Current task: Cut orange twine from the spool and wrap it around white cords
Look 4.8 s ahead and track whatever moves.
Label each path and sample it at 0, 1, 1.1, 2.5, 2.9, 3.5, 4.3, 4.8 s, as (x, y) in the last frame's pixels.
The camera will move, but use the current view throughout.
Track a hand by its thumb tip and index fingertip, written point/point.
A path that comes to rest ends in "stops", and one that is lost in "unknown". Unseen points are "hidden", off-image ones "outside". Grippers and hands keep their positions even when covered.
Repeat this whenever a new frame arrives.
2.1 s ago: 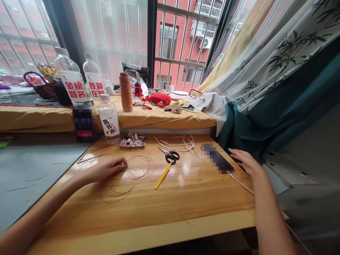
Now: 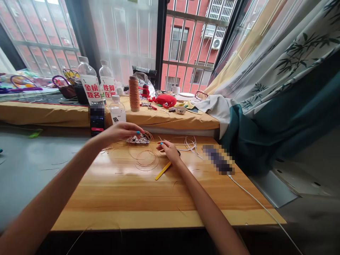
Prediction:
coil of orange twine: (144, 150) (142, 167) (142, 167) (143, 146) (145, 151) (145, 164) (143, 176) (127, 183)
right hand: (162, 145)/(157, 145) (156, 150)/(151, 146) (154, 152)/(148, 148) (161, 152)/(155, 149) (157, 152)/(155, 154) (166, 141)/(165, 141) (157, 151)/(157, 153) (161, 153)/(159, 154)

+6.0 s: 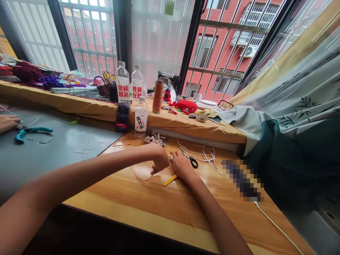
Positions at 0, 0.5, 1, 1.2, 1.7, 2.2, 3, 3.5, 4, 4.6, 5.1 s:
coil of orange twine: (144, 171) (150, 177) stops
left hand: (156, 173)/(158, 171) (150, 170)/(150, 170) (129, 175)/(132, 167) (134, 180)/(138, 166) (136, 184)/(141, 168) (171, 158)/(174, 152) (179, 158)/(183, 152) (174, 165)/(177, 158) (176, 153)/(173, 148) (150, 159)/(154, 156) (157, 161)/(168, 161)
right hand: (173, 159)/(171, 155) (173, 159)/(170, 155) (163, 164)/(162, 155) (159, 168)/(159, 157) (162, 162)/(158, 157) (199, 149)/(196, 145) (198, 151)/(196, 149) (192, 157)/(192, 157) stops

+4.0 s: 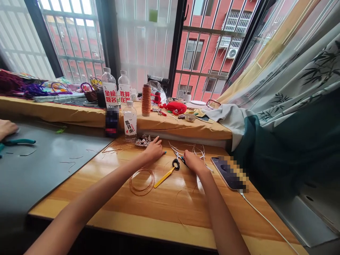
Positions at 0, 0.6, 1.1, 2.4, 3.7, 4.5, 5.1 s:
black-handled scissors: (177, 161) (177, 161) (177, 161) (177, 161) (178, 161) (178, 158) (185, 150)
left hand: (167, 153)/(164, 149) (141, 161)/(145, 158) (148, 163)/(159, 162) unknown

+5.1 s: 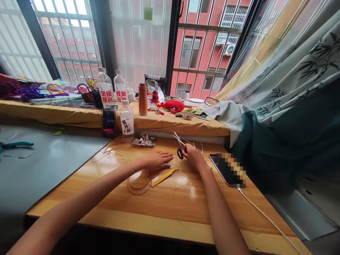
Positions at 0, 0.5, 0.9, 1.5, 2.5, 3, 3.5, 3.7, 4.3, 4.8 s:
black-handled scissors: (181, 148) (188, 146) (188, 147) (185, 150) (190, 145) (191, 146) (183, 151) (181, 152) (176, 153) (175, 153)
bunch of white cords: (197, 147) (188, 135) (187, 135) (193, 144) (195, 140) (208, 157) (196, 146) (199, 149) stops
left hand: (169, 166)/(174, 158) (168, 172)/(175, 165) (146, 159)/(151, 154) (149, 157)/(159, 154) (195, 217)/(196, 190) (194, 173)/(193, 162) (160, 154)/(163, 152) (146, 156)/(149, 151) (118, 157)/(116, 149) (115, 152)/(108, 145)
right hand: (183, 150)/(184, 151) (190, 143)/(191, 145) (189, 144)/(189, 146) (186, 148)/(187, 149) (192, 145)/(194, 146) (192, 144)/(194, 147) (186, 150)/(188, 151) (184, 151)/(185, 152) (181, 151)/(182, 152) (181, 151)/(182, 152)

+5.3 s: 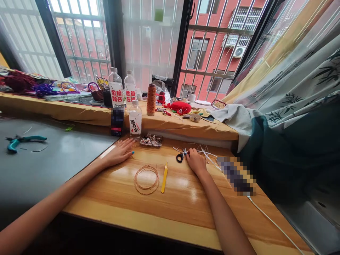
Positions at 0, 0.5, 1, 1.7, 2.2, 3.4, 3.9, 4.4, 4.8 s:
yellow tweezers: (164, 178) (164, 178) (164, 178) (164, 178) (164, 182) (176, 177) (179, 139) (176, 145) (173, 150)
spool of orange twine: (151, 100) (151, 100) (151, 100) (151, 100) (152, 97) (135, 165) (167, 159) (161, 152) (161, 153)
left hand: (132, 152)/(135, 142) (148, 152)/(154, 145) (140, 201)/(149, 183) (154, 129)/(153, 118) (159, 105)/(149, 99) (135, 180)/(141, 166) (161, 173)/(166, 157) (158, 164)/(163, 152) (159, 163)/(164, 151)
right hand: (187, 154)/(189, 154) (194, 153)/(192, 153) (194, 153)/(193, 154) (195, 153)/(194, 151) (165, 159)/(165, 158) (170, 171)/(173, 173) (179, 147)/(179, 149) (174, 143)/(174, 143) (185, 157)/(184, 155)

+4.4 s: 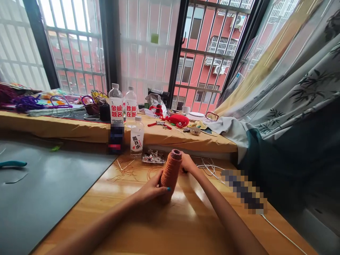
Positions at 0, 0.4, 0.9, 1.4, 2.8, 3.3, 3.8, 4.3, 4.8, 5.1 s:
black-handled scissors: (193, 173) (193, 173) (200, 183) (215, 186) (225, 177) (199, 162) (204, 176) (195, 184) (214, 172) (234, 174)
yellow tweezers: (181, 162) (175, 166) stops
spool of orange twine: (171, 174) (171, 175) (171, 175) (171, 175) (171, 176) (172, 174) (185, 181) (182, 182) (191, 178) (190, 179)
left hand: (170, 189)/(171, 172) (171, 188)/(172, 172) (170, 189)/(172, 172) (170, 189)/(173, 172) (170, 192)/(172, 174) (174, 195)/(171, 177) (170, 187)/(174, 189) (173, 194)/(173, 197) (164, 179)/(164, 180) (156, 172)/(155, 174)
right hand: (177, 159)/(178, 159) (191, 175)/(189, 172) (207, 190)/(202, 181) (222, 196)/(212, 182) (222, 175)/(218, 166) (189, 165)/(191, 151) (191, 174)/(188, 155) (180, 186)/(178, 165) (202, 170)/(197, 155) (239, 178)/(219, 169)

